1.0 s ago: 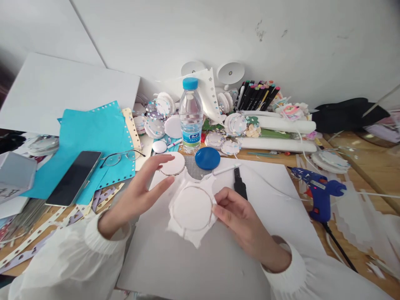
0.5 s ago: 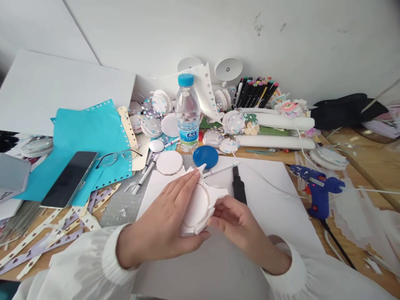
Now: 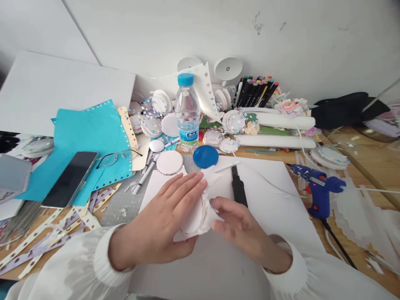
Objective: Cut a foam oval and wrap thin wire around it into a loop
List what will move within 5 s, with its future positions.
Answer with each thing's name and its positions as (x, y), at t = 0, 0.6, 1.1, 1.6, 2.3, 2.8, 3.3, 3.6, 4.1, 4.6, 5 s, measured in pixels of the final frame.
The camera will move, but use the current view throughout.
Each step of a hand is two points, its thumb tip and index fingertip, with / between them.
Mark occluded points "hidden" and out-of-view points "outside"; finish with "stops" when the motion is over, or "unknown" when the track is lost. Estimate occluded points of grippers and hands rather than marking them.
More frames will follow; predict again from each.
white foam piece with scored oval and ragged edges: (196, 212) (190, 218) (192, 217) (195, 220) (196, 218) (199, 209) (198, 217) (199, 221) (202, 202) (203, 202) (204, 205)
left hand: (191, 232)/(210, 185) (186, 218)/(182, 184) (184, 213)/(178, 191) (185, 220)/(178, 224) (189, 210)/(194, 207) (192, 203)/(187, 210) (183, 243)/(184, 250) (186, 243)/(187, 262) (174, 225)/(194, 224) (189, 218)/(193, 223) (188, 225)/(198, 220)
right hand: (212, 223)/(207, 217) (212, 236)/(208, 226) (214, 211)/(212, 213) (217, 216)/(211, 214) (218, 210)/(219, 215) (221, 212)/(201, 207) (213, 212)/(201, 208) (214, 213)/(204, 216) (216, 204)/(208, 206) (212, 213)/(206, 213) (212, 216)/(205, 208)

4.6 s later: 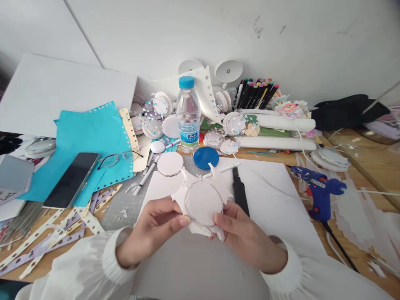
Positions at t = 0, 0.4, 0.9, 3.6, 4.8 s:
white foam piece with scored oval and ragged edges: (204, 203) (205, 206) (205, 198) (191, 190) (191, 190)
left hand: (190, 219)/(193, 224) (189, 226)/(199, 221) (192, 208)/(195, 220) unknown

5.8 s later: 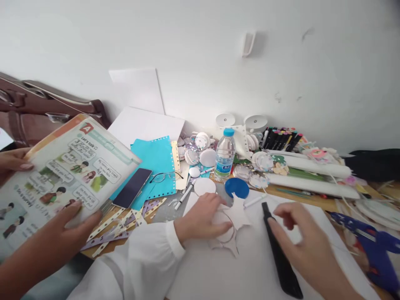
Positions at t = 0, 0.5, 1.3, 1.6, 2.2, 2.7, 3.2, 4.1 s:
white foam piece with scored oval and ragged edges: (224, 225) (228, 230) (230, 229) (231, 230) (232, 232) (221, 237) (227, 224) (217, 234)
left hand: (233, 226)/(232, 207) (230, 228)/(228, 208) (227, 224)/(224, 205) (227, 224)/(223, 205) (227, 225)/(223, 208) (228, 229)/(231, 213) (233, 228)/(225, 189) (238, 225)/(236, 208)

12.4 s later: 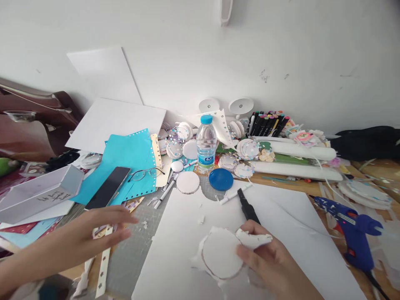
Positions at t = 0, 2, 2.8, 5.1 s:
white foam piece with scored oval and ragged edges: (223, 253) (180, 264) (204, 228) (193, 210)
black utility knife: (250, 213) hidden (289, 202) (304, 257)
left hand: (141, 237)/(149, 220) (191, 276)/(186, 280) (211, 221)/(209, 218) (197, 204)/(190, 204)

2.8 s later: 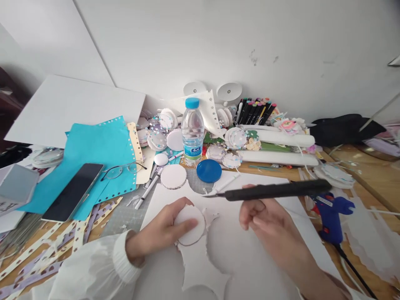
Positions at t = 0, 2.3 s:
white foam piece with scored oval and ragged edges: (191, 228) (179, 211)
black utility knife: (275, 191) (285, 236)
left hand: (199, 220)/(197, 216) (183, 203)/(175, 204)
right hand: (253, 210)/(249, 197) (264, 238)/(261, 212)

